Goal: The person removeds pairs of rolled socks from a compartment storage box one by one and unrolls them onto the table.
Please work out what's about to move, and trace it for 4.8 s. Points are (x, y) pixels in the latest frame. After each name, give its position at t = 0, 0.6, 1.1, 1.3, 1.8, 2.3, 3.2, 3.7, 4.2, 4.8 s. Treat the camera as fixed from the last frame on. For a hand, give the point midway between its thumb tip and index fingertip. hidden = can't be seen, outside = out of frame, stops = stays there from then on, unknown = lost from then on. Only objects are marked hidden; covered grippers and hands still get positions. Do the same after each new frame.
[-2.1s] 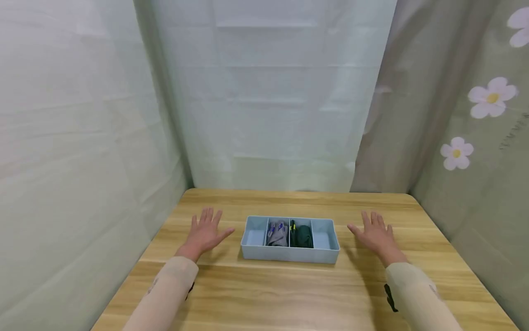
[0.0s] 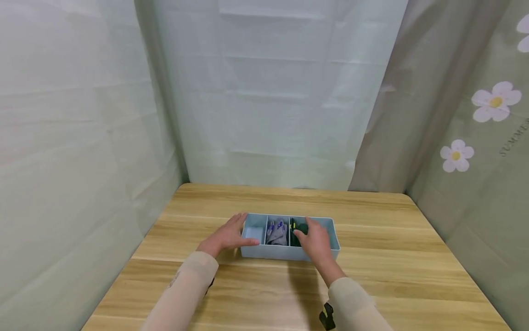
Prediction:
right hand: (292, 225) (290, 229) (288, 233) (286, 237) (286, 238) (290, 239) (289, 227) (288, 230) (284, 229) (291, 227)

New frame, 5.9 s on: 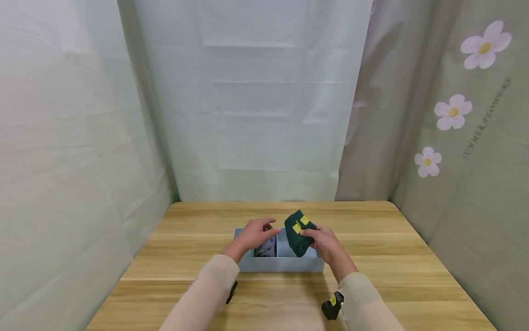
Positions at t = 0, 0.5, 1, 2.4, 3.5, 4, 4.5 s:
dark green sock with yellow marks: (299, 232) (294, 238) (293, 239) (305, 238) (321, 253) (343, 271) (344, 273)
left hand: (270, 225) (278, 230) (279, 235) (286, 232) (305, 240) (315, 263) (319, 283)
right hand: (293, 231) (286, 232) (291, 228) (303, 229) (317, 239) (340, 256) (340, 262)

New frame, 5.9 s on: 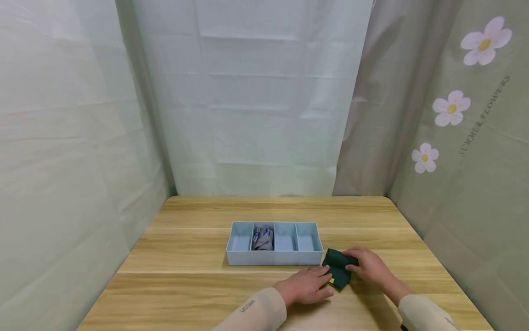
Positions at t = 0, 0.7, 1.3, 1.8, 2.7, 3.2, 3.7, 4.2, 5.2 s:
dark green sock with yellow marks: (340, 268) (339, 265) (340, 262) (339, 263) (340, 260) (339, 259) (340, 254) stops
right hand: (336, 261) (335, 251) (336, 247) (334, 250) (332, 240) (331, 241) (331, 231) (330, 234) (338, 223)

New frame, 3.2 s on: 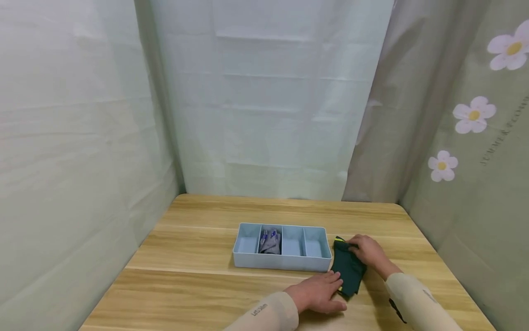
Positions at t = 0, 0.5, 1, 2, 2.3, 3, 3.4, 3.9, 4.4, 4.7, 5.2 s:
left hand: (336, 296) (337, 296) (337, 296) (336, 296) (336, 297) (337, 301) (338, 299) (341, 300) (343, 305) unknown
right hand: (340, 247) (340, 237) (339, 240) (347, 229) (338, 235) (337, 231) (337, 233) (340, 235) (344, 237) stops

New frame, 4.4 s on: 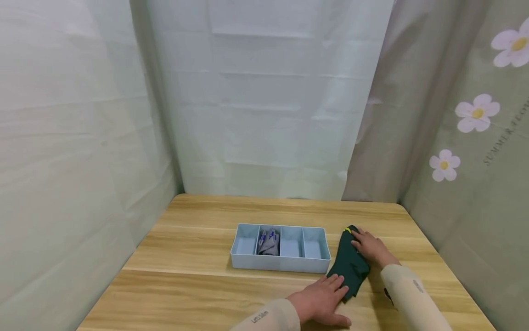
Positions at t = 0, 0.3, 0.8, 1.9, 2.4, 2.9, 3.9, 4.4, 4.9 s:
dark green sock with yellow marks: (349, 263) (350, 263) (352, 265) (368, 270) (365, 266) (366, 263) (358, 261) (357, 260) (354, 262)
right hand: (344, 238) (345, 239) (345, 239) (373, 254) (361, 262) (361, 262) (353, 267) (349, 268) (349, 270)

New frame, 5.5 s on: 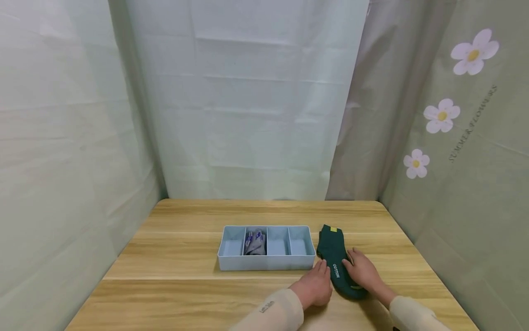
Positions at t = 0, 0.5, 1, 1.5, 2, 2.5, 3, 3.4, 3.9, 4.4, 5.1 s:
dark green sock with yellow marks: (338, 262) (338, 262) (338, 263) (341, 263) (344, 262) (347, 261) (359, 261) (370, 263) (367, 260) (368, 256) (368, 256)
left hand: (323, 280) (322, 285) (323, 285) (323, 285) (328, 286) (331, 288) (331, 289) (330, 288) (336, 294) (337, 295) (335, 301)
right hand: (337, 257) (337, 256) (336, 256) (339, 252) (342, 251) (347, 253) (360, 255) (370, 256) (350, 264) (338, 254) (331, 256)

